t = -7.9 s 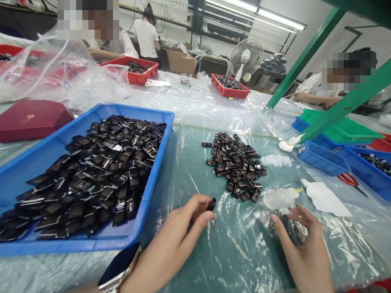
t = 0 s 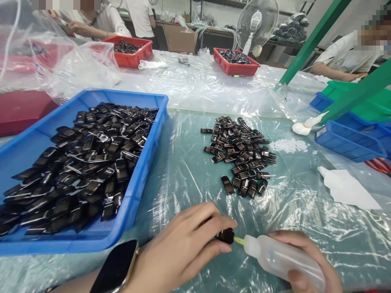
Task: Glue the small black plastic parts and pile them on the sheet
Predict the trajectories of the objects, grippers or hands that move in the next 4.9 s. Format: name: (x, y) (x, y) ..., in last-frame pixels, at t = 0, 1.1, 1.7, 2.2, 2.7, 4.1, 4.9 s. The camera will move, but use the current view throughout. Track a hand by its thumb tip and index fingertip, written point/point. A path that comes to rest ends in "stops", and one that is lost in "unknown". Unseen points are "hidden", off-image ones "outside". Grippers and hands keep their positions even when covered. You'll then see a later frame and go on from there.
translucent glue bottle with yellow nozzle: hidden (307, 231) (294, 192) (294, 192) (294, 192) (294, 192) (289, 191)
small black plastic part: (227, 185) (227, 185) (227, 185) (227, 185) (227, 185) (227, 185) (235, 192)
small black plastic part: (224, 235) (192, 190) (205, 199) (210, 210) (222, 231) hidden hidden
left hand: (228, 244)/(236, 230) (194, 194)/(203, 181) (206, 204)/(216, 189) (214, 216)/(227, 200) (223, 235)/(239, 224) (106, 166)/(88, 101) (229, 192)/(226, 195)

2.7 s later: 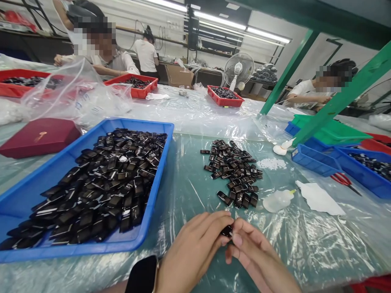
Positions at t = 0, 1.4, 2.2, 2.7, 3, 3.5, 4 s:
translucent glue bottle with yellow nozzle: (278, 200) (278, 200) (277, 201) (278, 201) (283, 203) (277, 218) (277, 218)
small black plastic part: (224, 198) (224, 198) (233, 202) (208, 209) (206, 210) (207, 213) (208, 213)
left hand: (227, 235)/(239, 225) (160, 176)/(162, 142) (229, 201)/(227, 204) (220, 204)/(221, 209) (219, 207)/(223, 209) (222, 208)/(223, 215) (223, 209)/(220, 215)
right hand: (236, 230)/(233, 237) (305, 209)/(320, 201) (269, 204)/(270, 195) (269, 204)/(269, 196) (273, 206)/(274, 198) (274, 216)/(268, 208) (274, 217)/(268, 207)

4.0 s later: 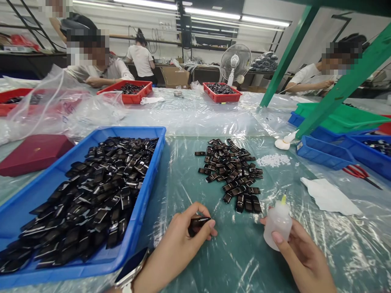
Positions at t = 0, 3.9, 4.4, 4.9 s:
translucent glue bottle with yellow nozzle: (278, 225) hidden hidden (277, 252)
small black plastic part: (199, 224) (221, 247) (222, 241) (224, 233)
left hand: (216, 219)/(213, 225) (239, 263)/(236, 245) (232, 252)/(237, 240) (223, 238)/(234, 220)

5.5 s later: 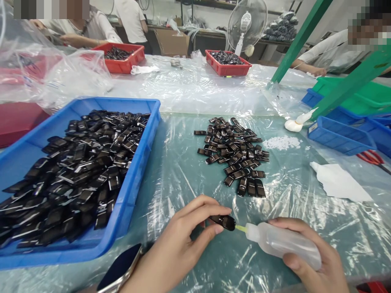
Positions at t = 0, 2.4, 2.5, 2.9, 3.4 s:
translucent glue bottle with yellow nozzle: (284, 244) (300, 189) stops
small black plastic part: (223, 221) (201, 190) (200, 191) (202, 197) (213, 211)
left hand: (220, 226)/(236, 210) (200, 197)/(205, 188) (198, 197)/(204, 187) (199, 201)/(208, 194) (204, 212)/(218, 207)

